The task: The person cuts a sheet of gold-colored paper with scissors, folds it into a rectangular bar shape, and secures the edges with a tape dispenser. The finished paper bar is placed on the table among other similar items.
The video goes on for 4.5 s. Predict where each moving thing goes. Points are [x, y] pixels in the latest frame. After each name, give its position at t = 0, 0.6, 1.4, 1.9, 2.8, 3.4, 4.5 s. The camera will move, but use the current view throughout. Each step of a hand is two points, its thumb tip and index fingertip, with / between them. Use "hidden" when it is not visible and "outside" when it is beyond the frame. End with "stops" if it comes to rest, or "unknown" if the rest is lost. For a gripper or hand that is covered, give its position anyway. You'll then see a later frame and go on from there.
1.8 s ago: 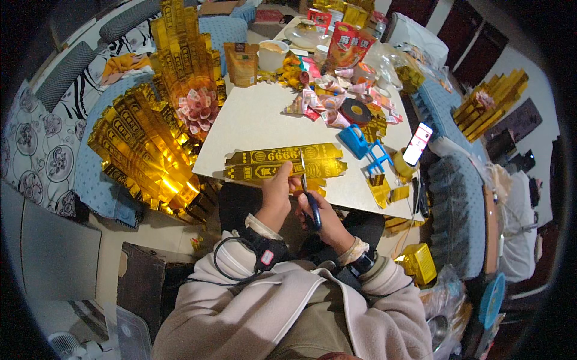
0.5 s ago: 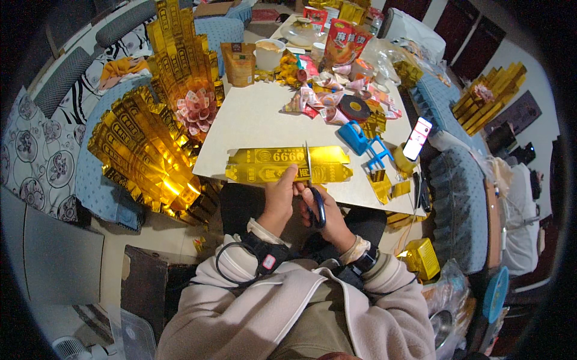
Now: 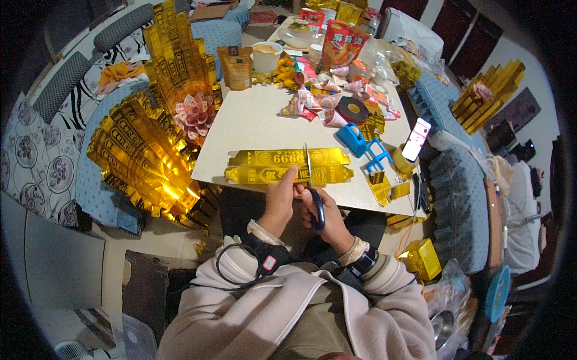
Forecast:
dark-handled scissors: [313, 191] [316, 188] [320, 177] [347, 179] [357, 176] stops
gold paper bar sleeve: [272, 166] [275, 162] [282, 151] [255, 167] [236, 180] [251, 154] [283, 176]
gold paper bar sleeve: hidden hidden hidden hidden hidden [251, 155] [263, 155]
long flat gold paper sheet: hidden [263, 179] [263, 179] [263, 179] [278, 165] [248, 132] [248, 132]
left hand: [294, 167]/[296, 170] [296, 162]/[299, 168] [304, 152]/[305, 155] [275, 171]/[274, 172] [253, 186]/[252, 176] [268, 166]/[265, 158] [265, 156]/[294, 154]
right hand: [304, 190]/[300, 198] [306, 189]/[301, 191] [311, 176]/[308, 181] [347, 179]/[355, 171] [299, 190]/[308, 166] [286, 169]/[294, 149] [301, 203]/[301, 202]

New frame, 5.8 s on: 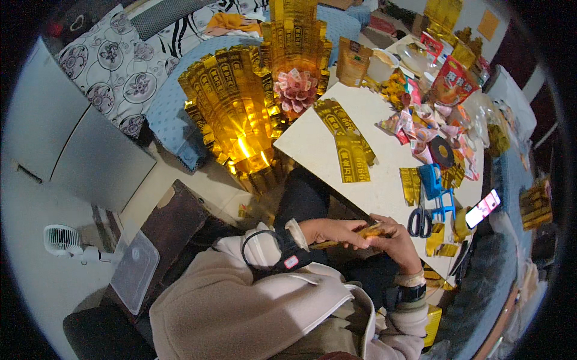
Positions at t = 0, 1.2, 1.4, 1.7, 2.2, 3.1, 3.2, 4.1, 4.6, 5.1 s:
gold paper bar sleeve: [356, 236] [360, 186] [364, 191] [373, 185] [383, 196] [385, 195] [386, 195] [388, 192] [389, 194] [397, 189]
left hand: [368, 247]/[372, 239] [368, 179]/[368, 171] [373, 193]/[380, 178] [380, 197]/[380, 168] [387, 182]/[396, 181] [388, 196]/[391, 188] [387, 198]/[389, 188] [390, 209]/[387, 182] [391, 211]/[387, 183] [380, 220]/[396, 202]
right hand: [366, 243]/[368, 235] [349, 215]/[349, 214] [348, 224]/[351, 214] [353, 213]/[371, 189] [362, 214]/[375, 195] [393, 194]/[396, 188] [399, 193]/[398, 186] [391, 192]/[395, 193] [398, 192]/[398, 192] [406, 194]/[398, 187]

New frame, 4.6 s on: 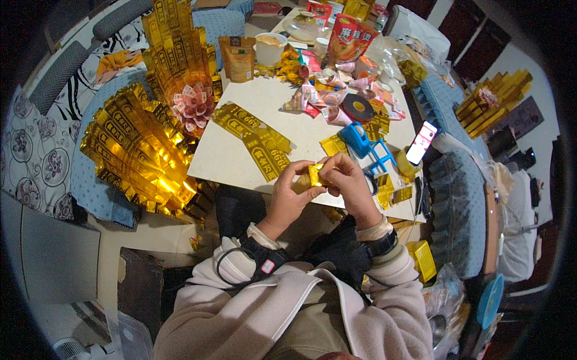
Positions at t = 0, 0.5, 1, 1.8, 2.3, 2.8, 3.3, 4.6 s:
gold paper bar sleeve: [316, 175] [323, 166] [335, 136] stops
gold paper bar sleeve: [268, 157] [268, 157] [268, 158] [280, 169] [302, 190] [304, 202] [301, 201] [288, 183]
left hand: [326, 190]/[311, 164] [320, 202]/[327, 180] [265, 183]/[257, 158] [297, 193]/[264, 152] [302, 214]/[282, 164] [290, 222]/[297, 174] [297, 220]/[305, 174] [294, 173]/[295, 170]
right hand: [325, 169]/[325, 168] [335, 167]/[325, 161] [293, 159]/[304, 151] [305, 175]/[299, 166] [317, 187]/[305, 170] [313, 206]/[313, 208] [314, 205]/[324, 209] [288, 194]/[288, 186]

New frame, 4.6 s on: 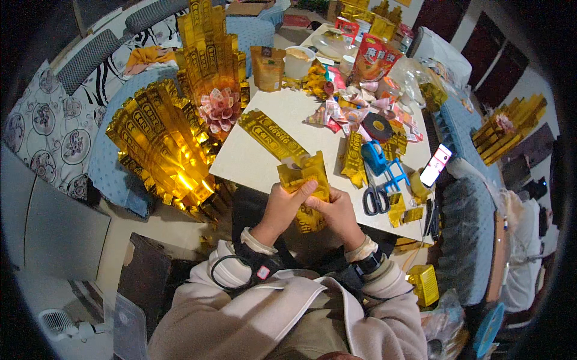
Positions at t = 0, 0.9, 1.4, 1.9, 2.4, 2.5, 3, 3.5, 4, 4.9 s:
gold paper bar sleeve: [307, 189] [311, 168] [315, 178] [317, 177] [313, 177] [314, 177] [314, 177] [318, 183] [318, 188] [323, 188]
left hand: [312, 182]/[313, 179] [326, 180]/[296, 143] [327, 190]/[305, 158] [314, 187]/[312, 172] [314, 180]/[315, 169] [313, 180]/[314, 169] [318, 186]/[311, 165] [329, 199]/[317, 171] [331, 201]/[320, 173] [331, 201]/[320, 175]
right hand: [304, 201]/[305, 194] [331, 194]/[326, 173] [323, 190]/[325, 176] [321, 183]/[327, 161] [321, 176]/[322, 170] [325, 173]/[323, 168] [321, 176]/[323, 171] [326, 182]/[331, 180] [327, 183]/[332, 180] [329, 183]/[331, 172]

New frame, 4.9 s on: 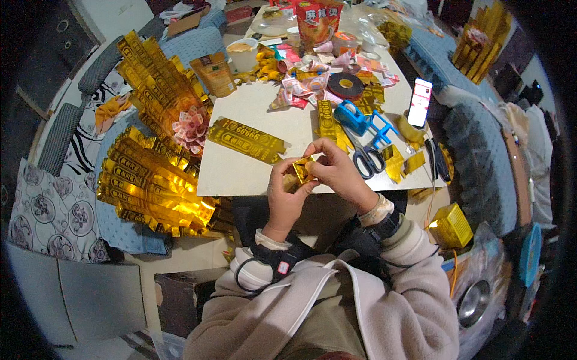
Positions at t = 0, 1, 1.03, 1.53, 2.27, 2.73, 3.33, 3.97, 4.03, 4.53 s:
dark-handled scissors: [364, 157] [364, 157] [364, 157] [364, 157] [364, 157] [364, 157] [364, 160] [385, 183] [388, 192] [375, 225]
gold paper bar sleeve: [301, 172] [307, 158] [309, 158] [293, 169] stops
small gold paper scrap: hidden [393, 159] [393, 159] [393, 159] [393, 154] [379, 164] [333, 198] [332, 189] [334, 188] [340, 181]
left hand: [316, 182]/[295, 160] [309, 195]/[311, 186] [304, 195]/[311, 186] [302, 182]/[286, 155] [301, 180]/[276, 151] [325, 197]/[320, 170] [333, 199]/[330, 191] [331, 189]/[332, 185] [333, 190]/[334, 186] [337, 187]/[338, 183]
right hand: [306, 164]/[305, 153] [312, 159]/[303, 159] [312, 163]/[303, 156] [298, 193]/[297, 163] [388, 154]/[395, 144] [376, 165]/[375, 163] [365, 164]/[371, 158] [384, 184]/[391, 170] [383, 204]/[389, 181] [373, 239]/[368, 229]

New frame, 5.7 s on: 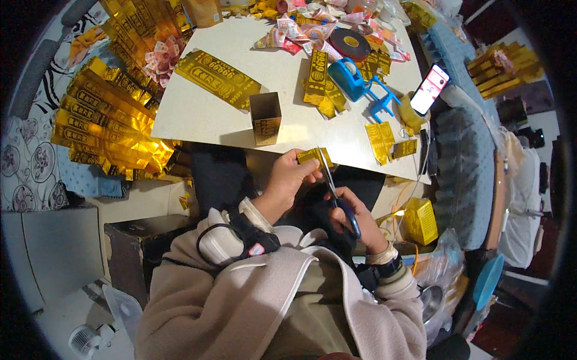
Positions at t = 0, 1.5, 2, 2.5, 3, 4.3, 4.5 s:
dark-handled scissors: [337, 198] [335, 193] [334, 184] [362, 151] [368, 138] stops
small gold paper scrap: [313, 158] [315, 154] [315, 151] [323, 153] [301, 154] [268, 106] [266, 109]
left hand: [317, 161]/[314, 155] [312, 142]/[315, 147] [313, 139]/[315, 144] [318, 142]/[325, 148] [298, 149]/[297, 148] [270, 122]/[263, 88] [267, 125]/[262, 92]
right hand: [331, 211]/[328, 200] [326, 202]/[327, 197] [325, 193]/[327, 189] [354, 158]/[364, 149] [339, 143]/[340, 128] [280, 101]/[277, 98] [300, 96]/[303, 87]

